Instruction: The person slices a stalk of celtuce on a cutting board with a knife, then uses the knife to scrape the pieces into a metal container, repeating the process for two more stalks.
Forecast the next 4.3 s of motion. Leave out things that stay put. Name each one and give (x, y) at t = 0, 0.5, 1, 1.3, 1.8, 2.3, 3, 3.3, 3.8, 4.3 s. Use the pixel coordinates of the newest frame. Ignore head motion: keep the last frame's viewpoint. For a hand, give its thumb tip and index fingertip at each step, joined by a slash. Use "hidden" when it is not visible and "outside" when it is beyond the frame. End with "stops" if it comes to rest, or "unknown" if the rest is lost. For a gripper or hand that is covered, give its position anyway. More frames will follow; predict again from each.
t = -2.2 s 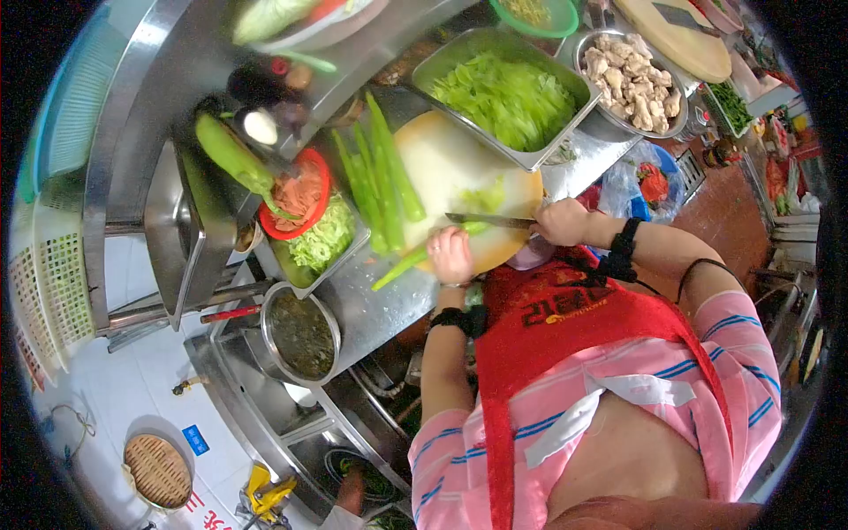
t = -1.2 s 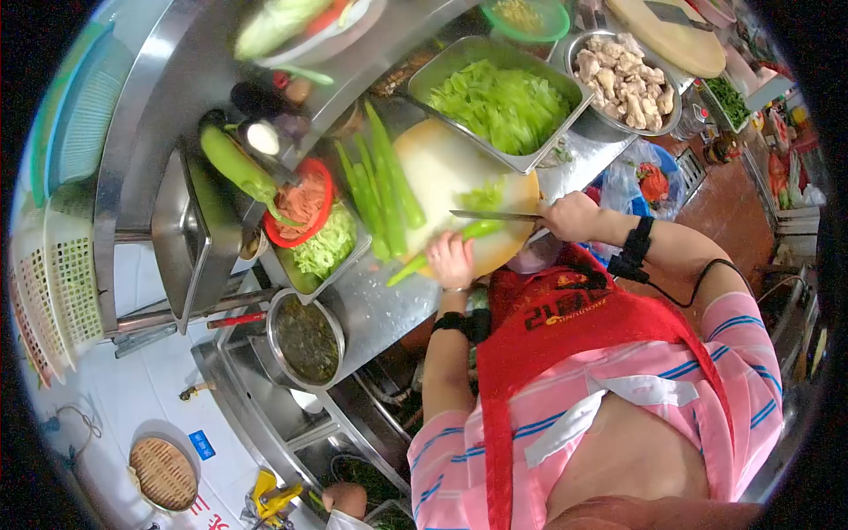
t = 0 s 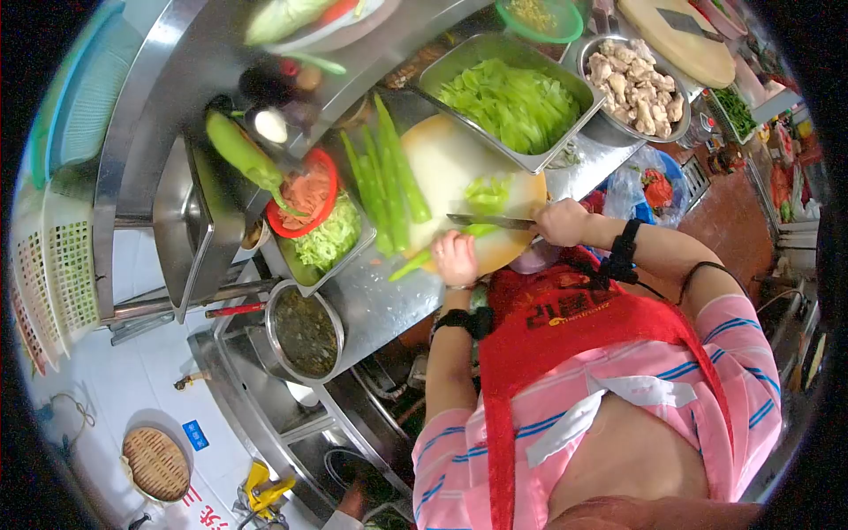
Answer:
peeled celtuce stalk: (440, 248) (442, 245) (451, 243) (451, 243) (446, 246) (447, 244) (458, 239) stops
left hand: (471, 238)/(465, 236) (460, 244)/(449, 236) (467, 244)/(459, 236) (467, 243)/(462, 238) (467, 244)/(462, 238) (457, 249)/(449, 241) stops

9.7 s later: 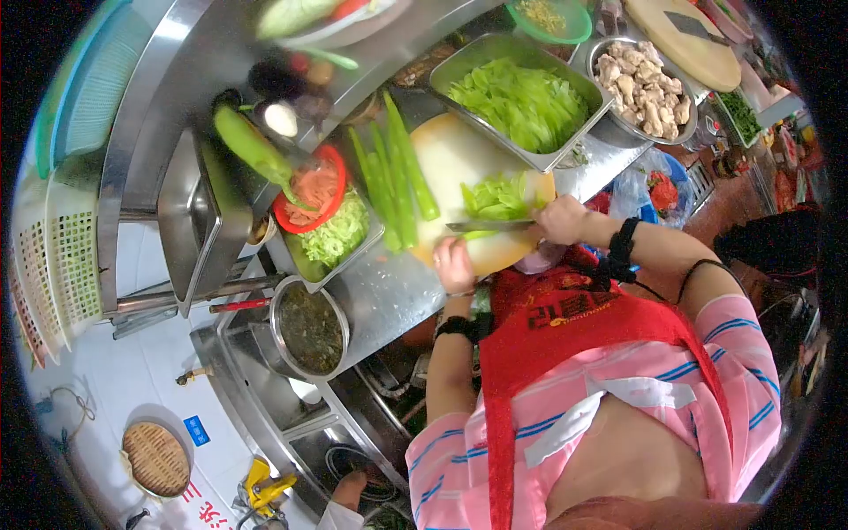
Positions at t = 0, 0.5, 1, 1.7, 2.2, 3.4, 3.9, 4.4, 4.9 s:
steel cleaver: (490, 227) (486, 226) (486, 229) (482, 231) (483, 232) (540, 210) (588, 200) (541, 204) (615, 103)
pile of celtuce slices: (497, 197) (497, 197) (497, 197) (497, 197) (497, 197) (500, 192) (513, 199) (498, 197) (537, 81)
left hand: (462, 246)/(460, 238) (463, 245)/(460, 241) (462, 247)/(459, 243) (460, 246)/(458, 243) (462, 246)/(458, 244) (516, 217)/(520, 206) (513, 214)/(488, 190) (507, 205)/(486, 188) (530, 89)/(509, 70)
right hand: (538, 232)/(548, 221) (544, 234)/(544, 224) (531, 237)/(542, 225) (540, 237)/(537, 228) (534, 239)/(540, 231) (570, 228)/(563, 209) (638, 218)/(631, 206) (584, 227)/(573, 210) (669, 147)/(671, 132)

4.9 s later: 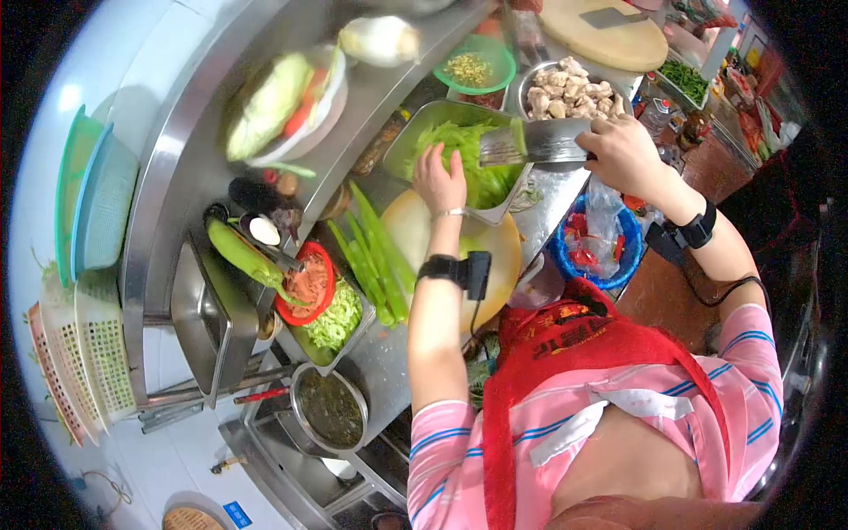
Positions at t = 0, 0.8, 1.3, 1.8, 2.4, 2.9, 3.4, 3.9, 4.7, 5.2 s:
steel cleaver: (533, 142) (497, 232) (492, 241) (493, 268) (539, 123) (547, 145) (529, 180) (502, 240) (477, 271) (463, 290)
peeled celtuce stalk: (386, 244) (386, 244) (386, 244) (386, 244) (386, 244) (386, 244) (379, 231) (462, 276) (439, 315) (442, 312)
left hand: (463, 152)/(442, 141) (465, 261)/(453, 248) (480, 283)/(440, 269) (474, 256)/(446, 253) (421, 193)/(419, 189) (475, 284)/(468, 285) (424, 279)/(412, 269) (439, 257)/(443, 245) (433, 333)/(425, 318) (436, 328)/(428, 314)
right hand: (594, 161)/(591, 146) (545, 254)/(541, 240) (539, 255)/(536, 250) (523, 277)/(523, 281) (584, 183)/(579, 181) (587, 200)/(582, 198) (584, 226)/(585, 226) (550, 258)/(551, 249) (529, 248)/(525, 241) (509, 264)/(509, 259)

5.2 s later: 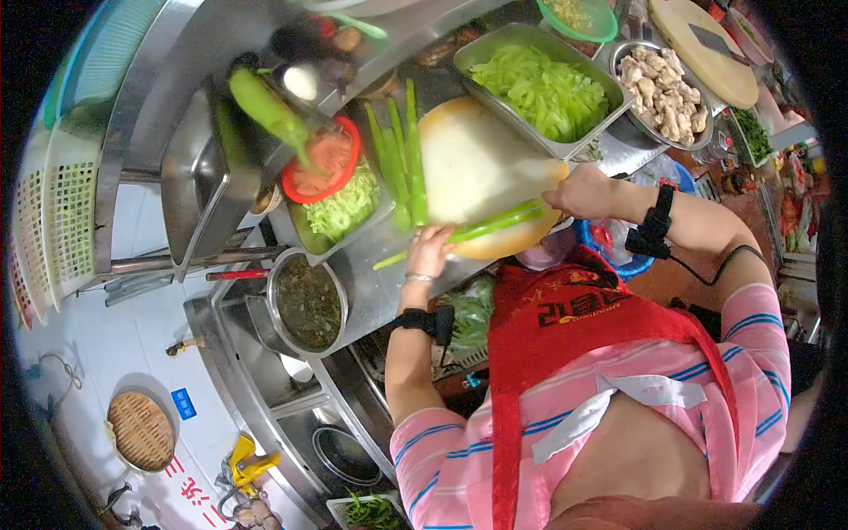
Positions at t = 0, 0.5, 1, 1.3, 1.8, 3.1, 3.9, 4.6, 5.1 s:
steel cleaver: (504, 215) (502, 224) (576, 189) (532, 187) (523, 195) (522, 198) (518, 201) stops
peeled celtuce stalk: (464, 232) (463, 232) (460, 233) (450, 238) (451, 237) (443, 236) (447, 233) (447, 234) (439, 238)
left hand: (453, 247)/(450, 229) (452, 246)/(451, 229) (445, 248)/(440, 231) (492, 237)/(485, 220) (492, 228)/(489, 214) stops
right hand: (562, 207)/(562, 202) (558, 212)/(551, 206) (618, 205)/(618, 195) (580, 208)/(584, 200) (574, 213)/(579, 205) (569, 215)/(573, 201) (567, 218)/(574, 207) (562, 218)/(566, 205) (556, 217)/(567, 209)

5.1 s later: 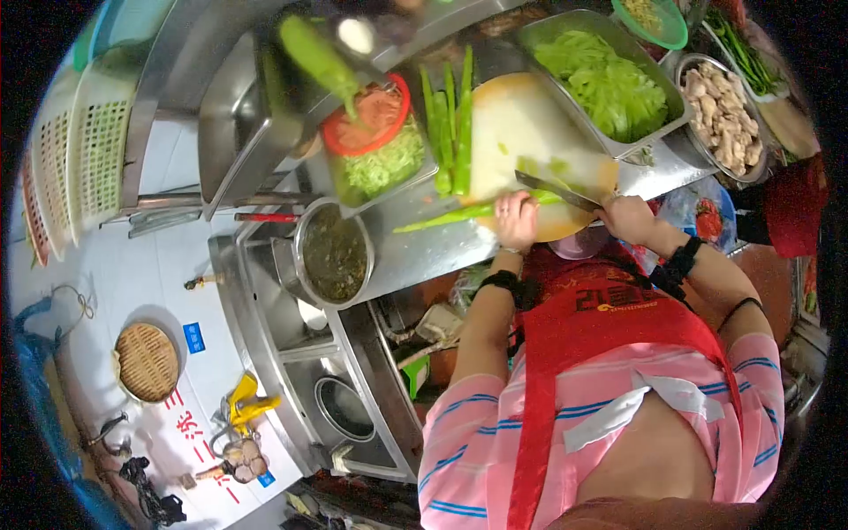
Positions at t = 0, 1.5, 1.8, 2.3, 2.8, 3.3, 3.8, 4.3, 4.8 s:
right hand: (598, 213)/(610, 208) (604, 214)/(607, 202) (590, 209)/(602, 203) (603, 208)/(609, 199) (599, 209)/(602, 201) (597, 207)/(609, 198) (590, 209)/(598, 201) (592, 207)/(603, 199) (583, 210)/(594, 201)

